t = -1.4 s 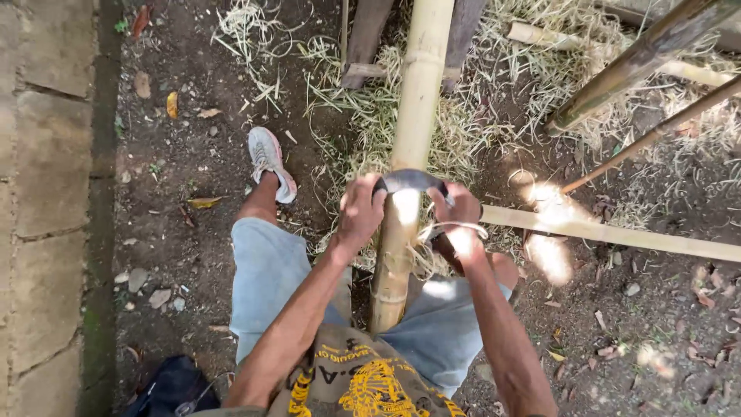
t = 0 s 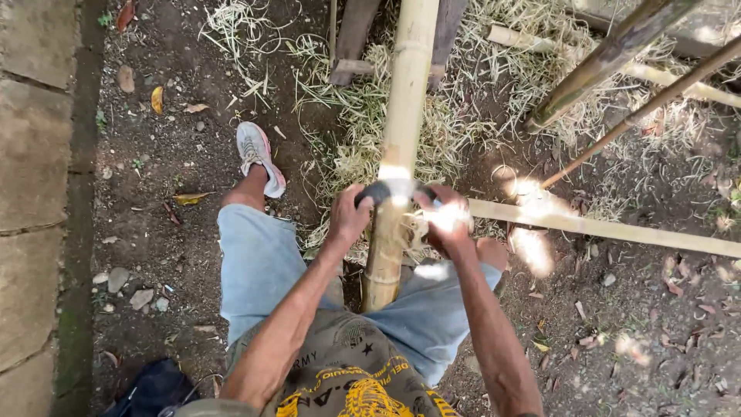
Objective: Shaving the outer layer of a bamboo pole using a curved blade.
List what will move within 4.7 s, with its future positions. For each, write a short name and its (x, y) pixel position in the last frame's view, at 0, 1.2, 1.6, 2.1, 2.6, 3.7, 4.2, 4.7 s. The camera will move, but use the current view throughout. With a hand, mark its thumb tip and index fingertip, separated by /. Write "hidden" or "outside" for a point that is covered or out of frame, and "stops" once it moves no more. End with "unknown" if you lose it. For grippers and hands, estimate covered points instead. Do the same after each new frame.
curved dark blade: (396, 188) (388, 218) (398, 144) (400, 150) (386, 222) (394, 204) (393, 189) (404, 111)
left hand: (367, 199)/(368, 199) (364, 227)/(362, 222) (366, 159)/(372, 152) (369, 154)/(371, 151) (361, 232)/(359, 222) (367, 204)/(369, 205) (367, 199)/(365, 197) (376, 126)/(377, 132)
right hand: (420, 195)/(426, 192) (416, 222)/(424, 218) (422, 150)/(431, 155) (424, 161)/(435, 164) (411, 233)/(419, 228) (422, 211)/(433, 212) (420, 204)/(429, 195) (433, 121)/(443, 128)

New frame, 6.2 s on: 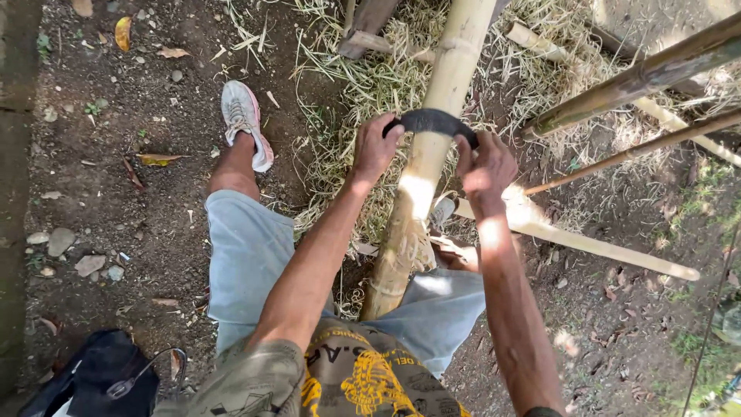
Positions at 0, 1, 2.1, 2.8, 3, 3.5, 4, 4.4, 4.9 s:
curved dark blade: (432, 119) (388, 234) (458, 179) (447, 122) (435, 115) (433, 124) (404, 221) (415, 192) (436, 99)
left hand: (397, 127)/(397, 135) (425, 198)/(423, 180) (391, 156)/(392, 156) (344, 195)/(333, 177) (383, 134)/(376, 106) (404, 124)/(404, 117) (376, 223)/(377, 218) (384, 196)/(386, 199) (404, 105)/(405, 107)
right hand: (462, 136)/(470, 150) (429, 244)/(433, 237) (476, 215)/(479, 222) (472, 154)/(472, 162) (462, 138)/(465, 145) (459, 142)/(461, 143) (426, 242)/(436, 233) (441, 198)/(442, 194) (462, 114)/(466, 115)

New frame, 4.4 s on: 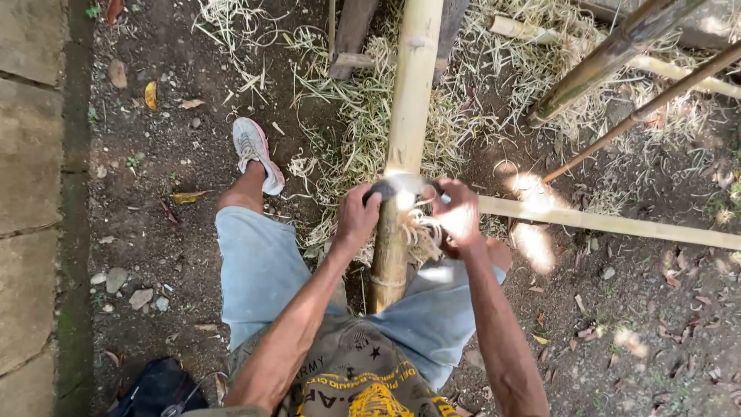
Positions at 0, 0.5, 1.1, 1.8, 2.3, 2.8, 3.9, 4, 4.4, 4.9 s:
curved dark blade: (403, 184) (408, 96) (395, 200) (406, 129) (404, 139) (390, 228) (397, 156) (389, 190) (386, 210) (404, 112)
left hand: (374, 193)/(377, 195) (380, 107)/(381, 109) (366, 207)/(368, 208) (377, 140)/(379, 145) (376, 141)/(380, 140) (367, 238)/(368, 236) (369, 164)/(371, 163) (365, 194)/(366, 192) (363, 222)/(362, 226) (377, 125)/(379, 128)
right hand: (428, 187)/(430, 183) (435, 105)/(440, 106) (426, 211)/(428, 206) (432, 135)/(436, 140) (431, 146)/(441, 153) (416, 237)/(425, 228) (424, 163)/(434, 168) (420, 196)/(426, 194) (410, 216)/(418, 210) (428, 115)/(438, 123)

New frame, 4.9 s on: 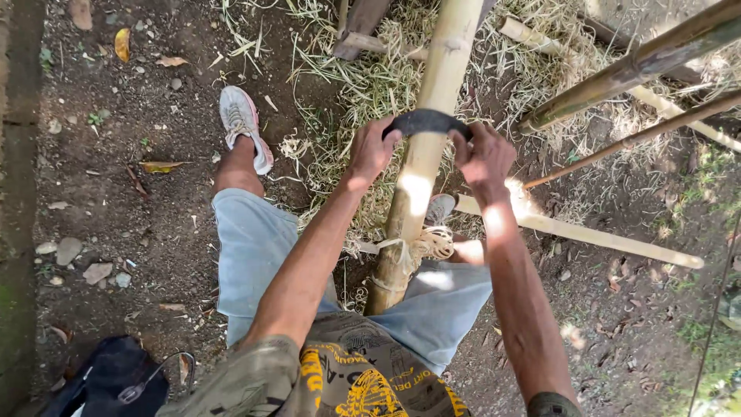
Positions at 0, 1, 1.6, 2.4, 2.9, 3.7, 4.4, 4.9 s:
curved dark blade: (427, 120) (397, 222) (427, 100) (378, 235) (388, 220) (419, 129) (395, 221) (418, 114)
thick pale bamboo pole: (424, 151) (424, 151) (424, 151) (424, 151) (419, 124) (424, 166) stops
left hand: (396, 129)/(396, 131) (367, 231)/(368, 227) (395, 116)/(396, 109) (402, 200)/(400, 176) (412, 188)/(393, 168) (385, 135)/(383, 129) (367, 232)/(360, 223) (382, 123)/(379, 123)
right hand: (454, 129)/(462, 137) (423, 234)/(432, 230) (452, 115)/(462, 129) (411, 242)/(418, 239) (409, 228)/(417, 221) (442, 143)/(443, 147) (414, 232)/(419, 223) (437, 128)/(440, 126)

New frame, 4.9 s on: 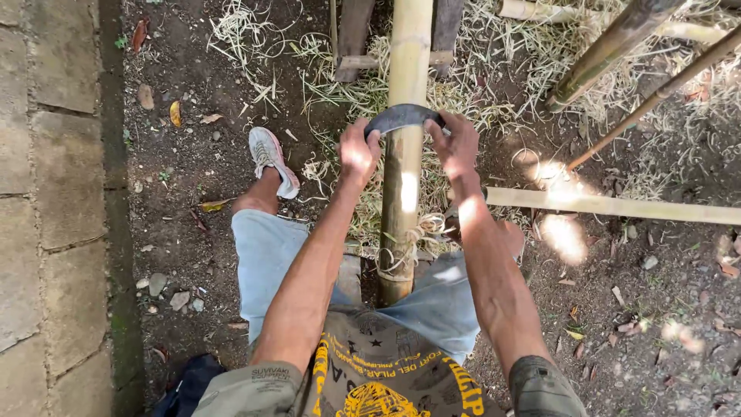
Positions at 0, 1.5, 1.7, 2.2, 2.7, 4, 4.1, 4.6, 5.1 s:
curved dark blade: (405, 115) (421, 139) (419, 151) (416, 227) (414, 212) (412, 208) (415, 181) (421, 133) (413, 232)
left hand: (373, 132)/(371, 132) (403, 145)/(396, 142) (399, 161)/(393, 159) (395, 240)/(391, 236) (394, 217)/(390, 218) (386, 218)/(388, 218) (386, 190)/(386, 191) (395, 142)/(394, 135) (388, 240)/(386, 236)
right hand: (425, 123)/(431, 121) (433, 147)/(445, 145) (428, 159)/(443, 157) (425, 234)/(426, 224) (424, 217)/(436, 205) (422, 216)/(433, 205) (419, 187)/(436, 183) (429, 143)/(444, 145) (427, 240)/(434, 226)

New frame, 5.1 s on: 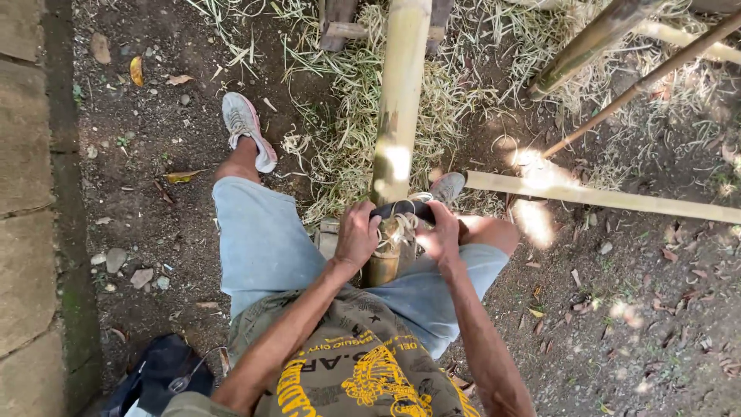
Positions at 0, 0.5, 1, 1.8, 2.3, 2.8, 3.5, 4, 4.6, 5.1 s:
curved dark blade: (403, 208) (410, 118) (413, 153) (410, 134) (413, 88) (398, 206) (410, 60) (403, 97) (395, 201) (400, 116)
left hand: (378, 215)/(376, 212) (381, 126)/(383, 127) (385, 155)/(388, 154) (380, 140)/(381, 143) (388, 99)/(388, 99) (370, 211)/(369, 207) (380, 73)/(381, 75) (379, 106)/(377, 109) (368, 211)/(362, 207) (374, 128)/(374, 131)
right hand: (416, 218)/(424, 204) (418, 124)/(433, 122) (423, 162)/(434, 156) (425, 138)/(437, 142) (427, 100)/(439, 107) (410, 214)/(422, 203) (421, 69)/(439, 72) (416, 104)/(431, 111) (411, 214)/(423, 198) (415, 123)/(429, 128)

